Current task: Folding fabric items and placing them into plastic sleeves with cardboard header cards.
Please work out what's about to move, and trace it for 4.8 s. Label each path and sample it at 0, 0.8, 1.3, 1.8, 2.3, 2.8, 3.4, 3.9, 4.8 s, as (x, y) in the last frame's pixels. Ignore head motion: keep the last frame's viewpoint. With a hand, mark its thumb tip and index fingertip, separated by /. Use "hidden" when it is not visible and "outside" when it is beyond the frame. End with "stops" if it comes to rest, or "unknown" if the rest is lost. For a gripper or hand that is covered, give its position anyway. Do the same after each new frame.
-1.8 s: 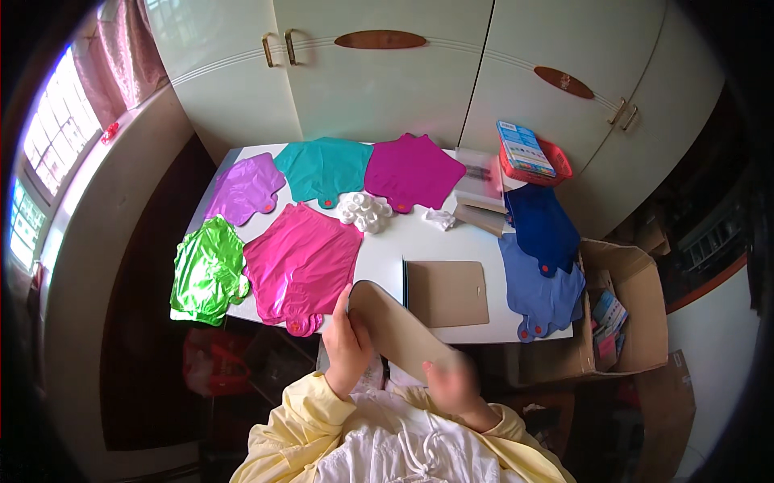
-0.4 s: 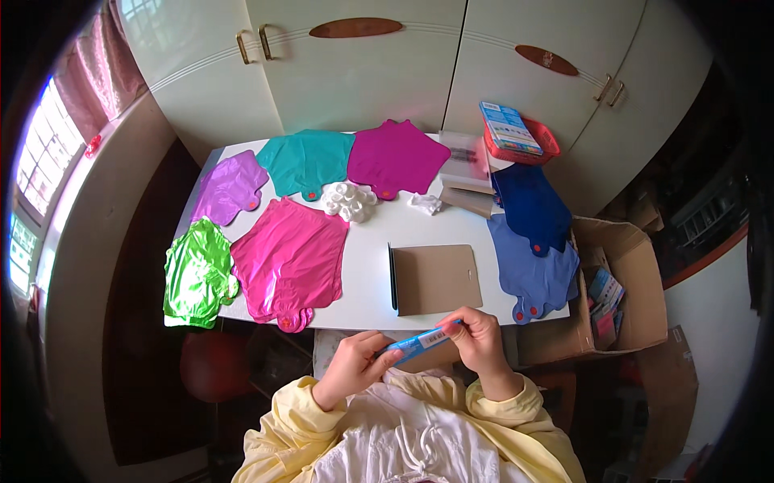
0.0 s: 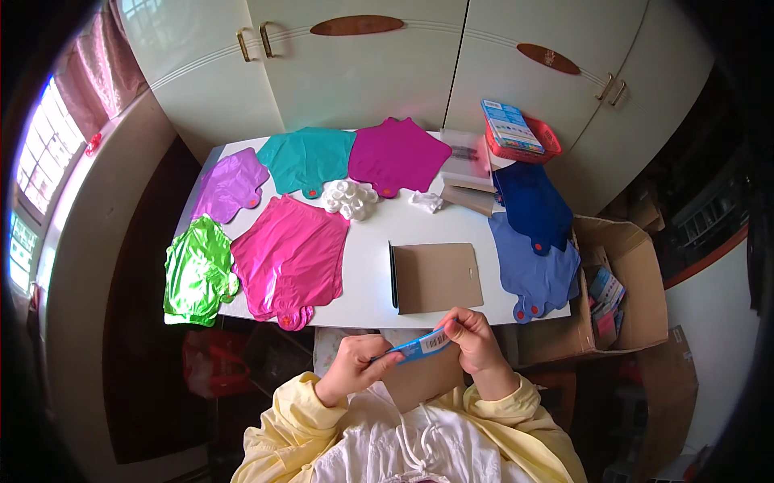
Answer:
brown header card with blue flap: (423, 367) (415, 362) (418, 372) (422, 386) (412, 387) (411, 387) (403, 391) (408, 345) (430, 276)
left hand: (402, 356)/(389, 361) (394, 367)/(391, 359) (401, 371)/(388, 374) (409, 387)/(399, 384) (423, 347)/(418, 347) (414, 350)/(409, 350) (415, 369)/(401, 372) (361, 319)/(371, 328) (408, 283)/(368, 249)
right hand: (447, 321)/(440, 328) (438, 326)/(425, 324) (438, 345)/(424, 342) (442, 363)/(441, 361) (433, 362)/(440, 357) (423, 361)/(426, 358) (417, 371)/(427, 367) (446, 333)/(437, 325) (448, 272)/(458, 240)

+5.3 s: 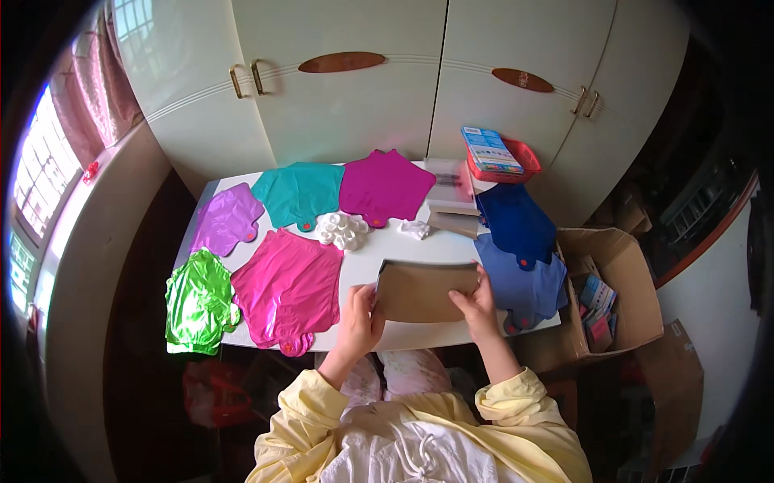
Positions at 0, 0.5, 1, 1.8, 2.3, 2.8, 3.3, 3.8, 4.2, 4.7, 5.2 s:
brown header card with blue flap: (426, 293) (420, 323) (418, 328) (422, 294) (415, 299) (408, 336) (404, 335) (405, 351) (408, 354) (410, 355) (418, 318)
stack of folded brown header cards: (426, 291) (419, 320) (417, 327) (422, 293) (415, 298) (406, 334) (402, 334) (403, 350) (405, 353) (408, 354) (418, 316)
left hand: (377, 307)/(373, 286) (386, 321)/(382, 299) (371, 319)/(379, 316) (370, 320)/(373, 326) (373, 328)/(375, 328) (372, 364)/(366, 356) (373, 363)/(374, 356) (370, 372)/(369, 357) (369, 374)/(369, 357) (374, 380)/(372, 363) (383, 343)/(376, 325)
right hand: (450, 292)/(470, 261) (434, 321)/(431, 313) (435, 334)/(431, 321) (421, 337)/(418, 336) (418, 348)/(422, 345) (403, 366)/(400, 372) (400, 369)/(402, 374) (446, 343)/(451, 341) (450, 343)/(460, 346) (454, 340)/(455, 342) (460, 294)/(460, 294)

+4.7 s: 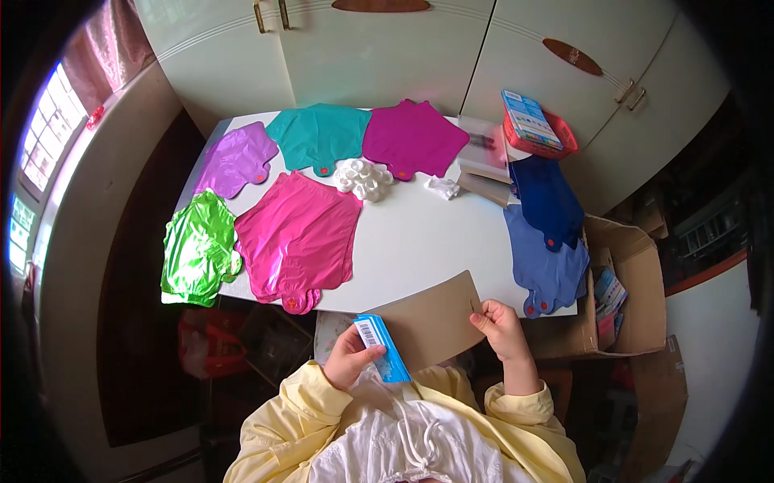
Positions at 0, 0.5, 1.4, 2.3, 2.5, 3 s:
brown header card with blue flap: (423, 325) (437, 285) (476, 210) (479, 196) (481, 195) (476, 191)
stack of folded brown header cards: (423, 325) (437, 285) (475, 212) (478, 199) (481, 197) (475, 193)
left hand: (382, 348)/(381, 329) (396, 309)/(391, 288) (469, 225)/(462, 219) (481, 218)/(481, 218) (447, 200)/(451, 180) (422, 194)/(418, 192)
right hand: (471, 314)/(472, 316) (485, 265)/(484, 265) (499, 193)/(499, 193) (496, 194)/(497, 195) (497, 195)/(499, 191) (483, 205)/(484, 202)

